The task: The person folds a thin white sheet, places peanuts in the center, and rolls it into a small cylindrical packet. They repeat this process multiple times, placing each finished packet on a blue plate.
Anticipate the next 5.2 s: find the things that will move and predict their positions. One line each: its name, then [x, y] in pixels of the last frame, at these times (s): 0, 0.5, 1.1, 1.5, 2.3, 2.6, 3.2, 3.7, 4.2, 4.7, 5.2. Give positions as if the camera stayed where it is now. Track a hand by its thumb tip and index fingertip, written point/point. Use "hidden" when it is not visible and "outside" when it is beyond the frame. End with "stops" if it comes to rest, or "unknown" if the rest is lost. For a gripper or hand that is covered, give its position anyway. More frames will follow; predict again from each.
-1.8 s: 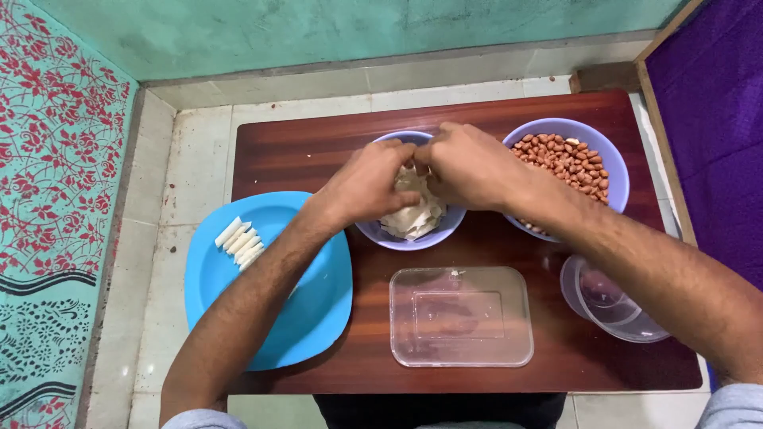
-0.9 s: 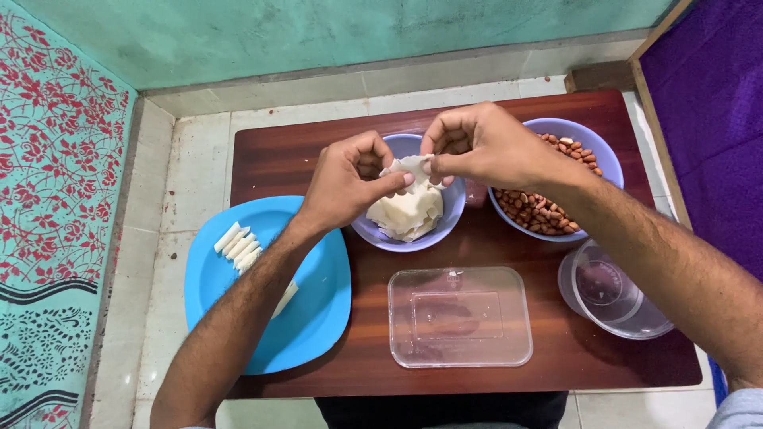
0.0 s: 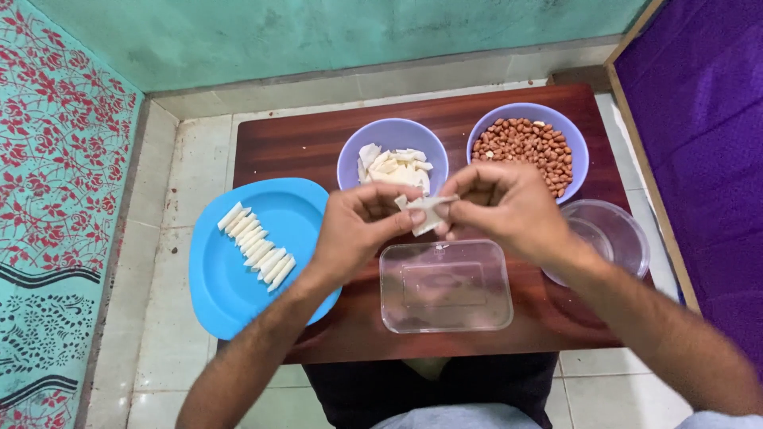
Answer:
thin white sheet: [427, 212] [431, 250] [438, 270] [441, 295] [438, 283] [438, 277] [430, 292] stops
left hand: [428, 220]/[422, 192] [423, 246]/[427, 232] [430, 266]/[436, 256] [430, 295]/[434, 295] [430, 284]/[439, 271] [436, 289]/[435, 261] [415, 284]/[427, 283] [419, 287]/[428, 281] [417, 299]/[425, 301] [414, 288]/[421, 288] [418, 283]/[434, 277]
right hand: [448, 217]/[439, 200] [451, 247]/[451, 231] [457, 268]/[444, 255] [462, 295]/[449, 298] [455, 280]/[445, 276] [458, 276]/[448, 274] [455, 292]/[445, 289] [454, 291]/[439, 280] [450, 298]/[442, 301] [450, 289]/[442, 291] [457, 289]/[444, 297]

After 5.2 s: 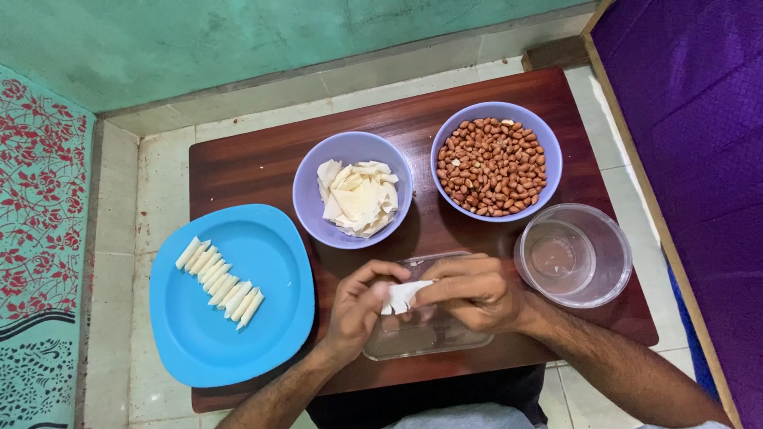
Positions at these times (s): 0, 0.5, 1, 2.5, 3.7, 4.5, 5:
thin white sheet: [403, 297] [408, 287] [410, 289] [408, 271] [420, 279] [410, 297] [423, 304]
left hand: [389, 287]/[408, 277] [410, 294]/[411, 275] [406, 291]/[411, 283] [401, 280]/[391, 250] [428, 304]/[424, 291] [393, 269]/[401, 263] [422, 308]/[420, 290]
right hand: [429, 291]/[416, 301] [436, 283]/[405, 294] [431, 291]/[407, 300] [425, 242]/[412, 224] [422, 245]/[407, 233] [406, 266]/[396, 259] [418, 258]/[404, 251]

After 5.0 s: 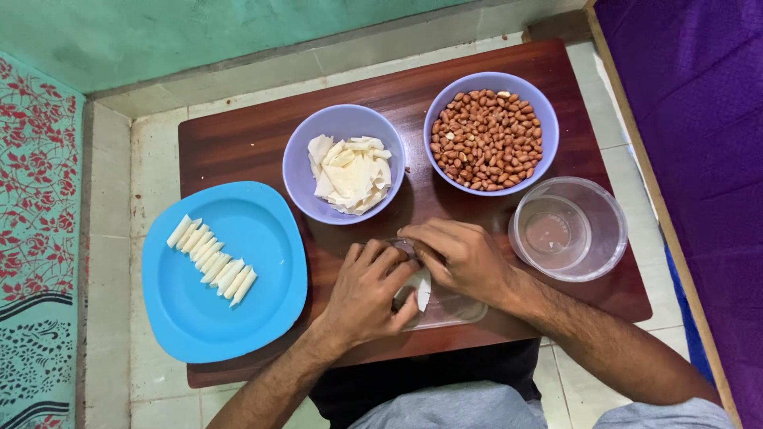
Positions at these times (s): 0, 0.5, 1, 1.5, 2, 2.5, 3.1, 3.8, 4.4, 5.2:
left hand: [417, 292]/[415, 274] [423, 306]/[418, 275] [427, 265]/[431, 243] [454, 181]/[460, 131] [464, 151]/[477, 133] [460, 160]/[472, 140] [454, 170]/[462, 150] [458, 166]/[463, 156] [464, 180]/[467, 165] [460, 167]/[473, 151]
right hand: [413, 241]/[399, 234] [413, 236]/[401, 231] [487, 187]/[471, 168] [488, 156]/[476, 139] [501, 141]/[480, 138] [502, 149]/[479, 147] [500, 159]/[478, 153] [508, 164]/[489, 161] [508, 177]/[493, 179] [498, 181]/[490, 172]

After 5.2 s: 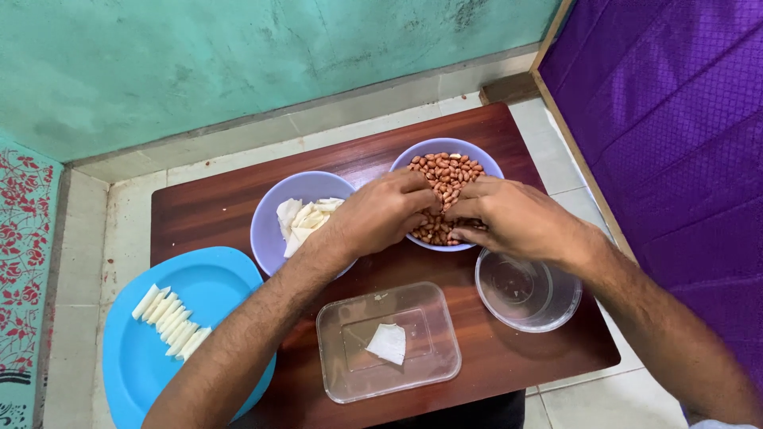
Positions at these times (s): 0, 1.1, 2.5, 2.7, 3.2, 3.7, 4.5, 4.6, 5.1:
thin white sheet: [387, 343] [387, 343] [387, 343] [387, 343] [381, 333] [374, 329] stops
left hand: [424, 218]/[434, 203] [404, 216]/[393, 214] [390, 255]/[385, 261] [401, 318]/[393, 321] [392, 348]/[384, 345] [389, 344]/[386, 343] [392, 342]/[391, 342] stops
right hand: [457, 229]/[450, 222] [426, 233]/[422, 224] [452, 188]/[447, 185] [445, 197]/[440, 190] [404, 331]/[399, 325] [405, 336]/[400, 335] stops

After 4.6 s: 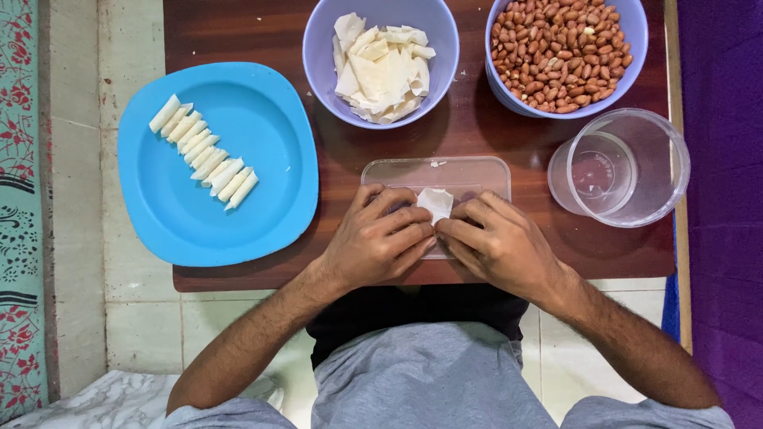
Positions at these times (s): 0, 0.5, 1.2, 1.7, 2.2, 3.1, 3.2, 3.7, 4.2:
left hand: [433, 234]/[432, 233] [432, 231]/[430, 230] [436, 227]/[421, 230] [433, 226]/[424, 229] [434, 220]/[423, 223] [434, 220]/[420, 225] [436, 221]/[421, 224] stops
right hand: [444, 230]/[439, 228] [446, 232]/[441, 233] [441, 223]/[438, 221] [444, 225]/[440, 219] [449, 225]/[446, 219] stops

